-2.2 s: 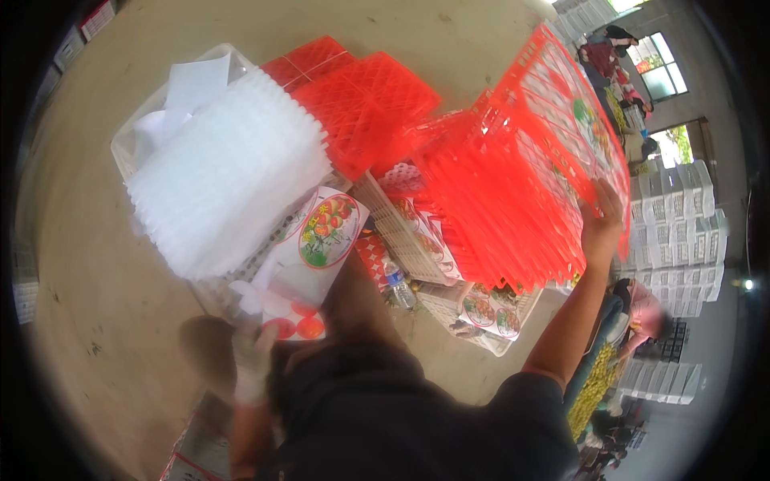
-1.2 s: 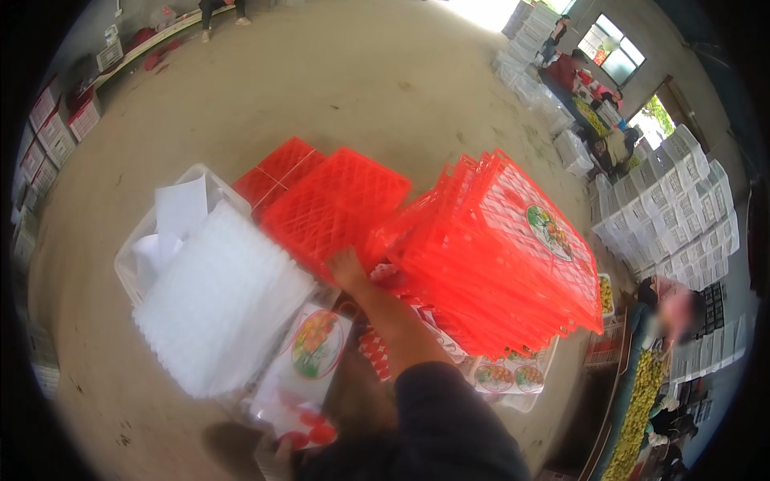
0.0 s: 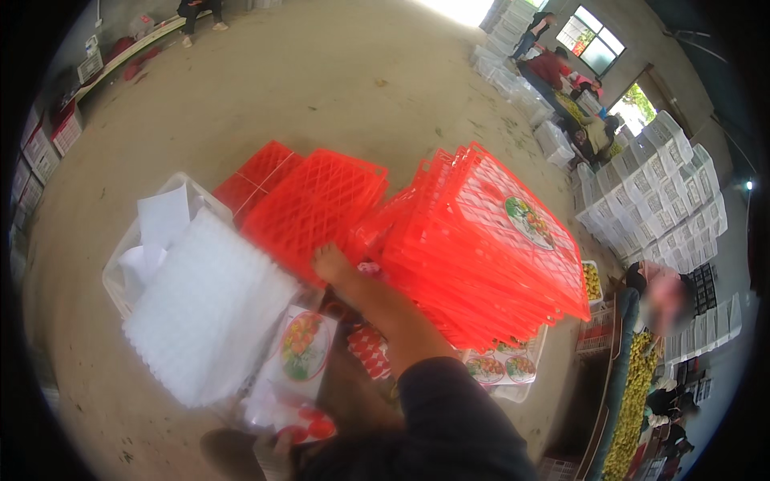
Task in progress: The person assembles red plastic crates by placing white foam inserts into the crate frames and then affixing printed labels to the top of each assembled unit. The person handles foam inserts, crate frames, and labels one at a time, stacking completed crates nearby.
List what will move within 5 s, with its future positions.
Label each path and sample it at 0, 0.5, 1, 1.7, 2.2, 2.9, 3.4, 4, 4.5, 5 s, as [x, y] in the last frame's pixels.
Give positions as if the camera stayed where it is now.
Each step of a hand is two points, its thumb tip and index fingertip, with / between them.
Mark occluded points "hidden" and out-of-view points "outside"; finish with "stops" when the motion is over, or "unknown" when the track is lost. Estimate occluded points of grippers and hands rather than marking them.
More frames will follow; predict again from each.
red lattice crate lid: [318, 212] [316, 213] [312, 210] [286, 161] [199, 201] [171, 300] [168, 285] [179, 297] stops
sheet of small red oval stickers: [295, 415] [295, 413] [297, 416] [301, 416] [304, 428] [298, 440] [297, 439] [298, 441] [296, 441] [285, 428]
left hand: [287, 432]/[290, 428] [288, 431]/[290, 430] [291, 431]/[292, 428] [291, 430]/[291, 427] [297, 443]/[299, 439] [294, 452]/[297, 446] [293, 451]/[296, 447] [292, 451]/[296, 448] [290, 452]/[294, 450] [290, 463]/[285, 450]
right hand: [321, 266]/[319, 260] [315, 266]/[312, 258] [311, 251]/[300, 236] [260, 230]/[244, 210] [227, 289]/[197, 275] [197, 386]/[183, 380] [195, 382]/[186, 375] [202, 389]/[193, 381] [209, 397]/[189, 385] [274, 396]/[274, 397]

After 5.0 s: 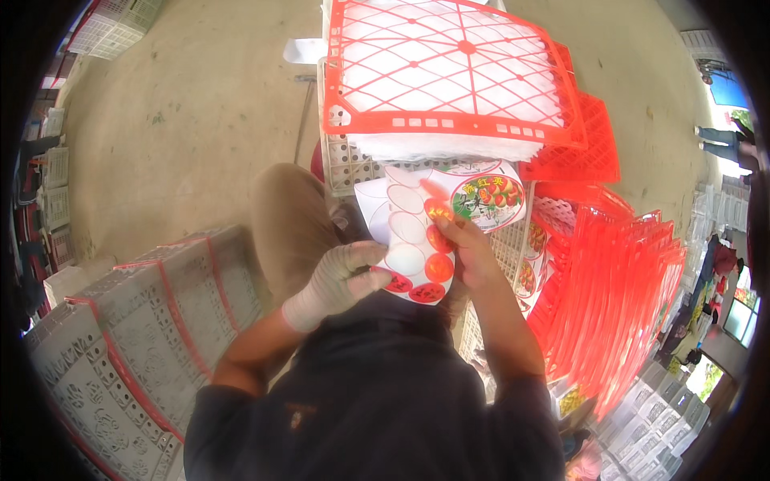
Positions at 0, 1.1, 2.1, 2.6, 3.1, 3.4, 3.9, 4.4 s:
sheet of small red oval stickers: [415, 244] [356, 231] [400, 248] [410, 253] [428, 263] [417, 227] [395, 212] [387, 243]
small red oval sticker: hidden [413, 243] [567, 52] [552, 56] [535, 62] stops
left hand: [382, 278]/[394, 263] [404, 251]/[406, 254] [375, 261]/[365, 265] [383, 259]/[372, 261] [394, 292]/[401, 287] [392, 310]/[395, 306] [396, 239]/[401, 199] [385, 250]/[400, 218]
right hand: [442, 210]/[426, 206] [419, 255]/[420, 242] [567, 58]/[565, 57] [495, 82]/[513, 67] [476, 180]/[457, 211] [462, 191]/[438, 171] [427, 206]/[434, 186] [416, 221]/[412, 211]

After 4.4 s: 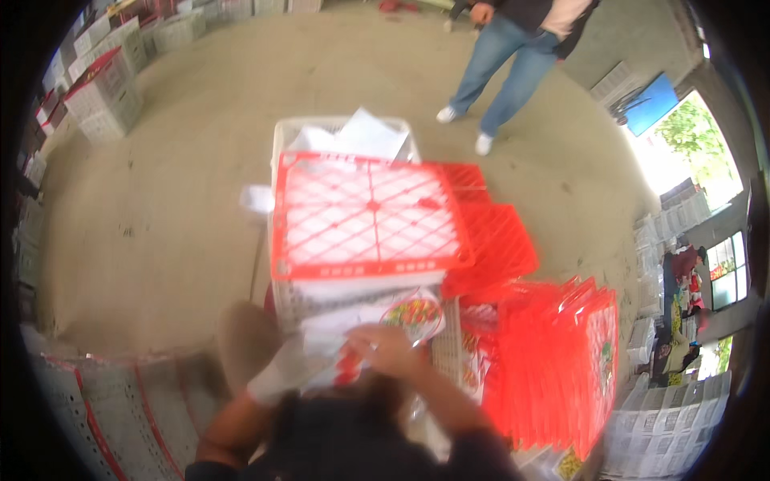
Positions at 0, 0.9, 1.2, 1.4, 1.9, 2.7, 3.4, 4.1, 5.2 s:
sheet of small red oval stickers: [333, 358] [311, 369] [307, 373] [309, 372] [296, 359] [286, 315] [297, 304] hidden hidden
sheet of large oval fruit labels: [383, 316] [383, 316] [383, 316] [383, 316] [383, 316] [390, 328] [434, 349] [286, 334] [222, 356]
small red oval sticker: [356, 312] [361, 311] [330, 203] [318, 207] [323, 201] stops
left hand: [332, 363]/[341, 340] [305, 376]/[316, 345] [300, 384]/[308, 352] [302, 383]/[309, 351] [288, 365]/[296, 339] [281, 319]/[280, 309] [284, 296]/[264, 283] [300, 353]/[302, 342] [304, 343]/[301, 333]
right hand: [354, 341]/[351, 334] [361, 305]/[358, 308] [333, 203]/[337, 206] [323, 212]/[327, 210] [330, 245]/[336, 224] [452, 314]/[452, 309] [493, 357]/[492, 346] [398, 296]/[413, 269] [322, 343]/[320, 336]

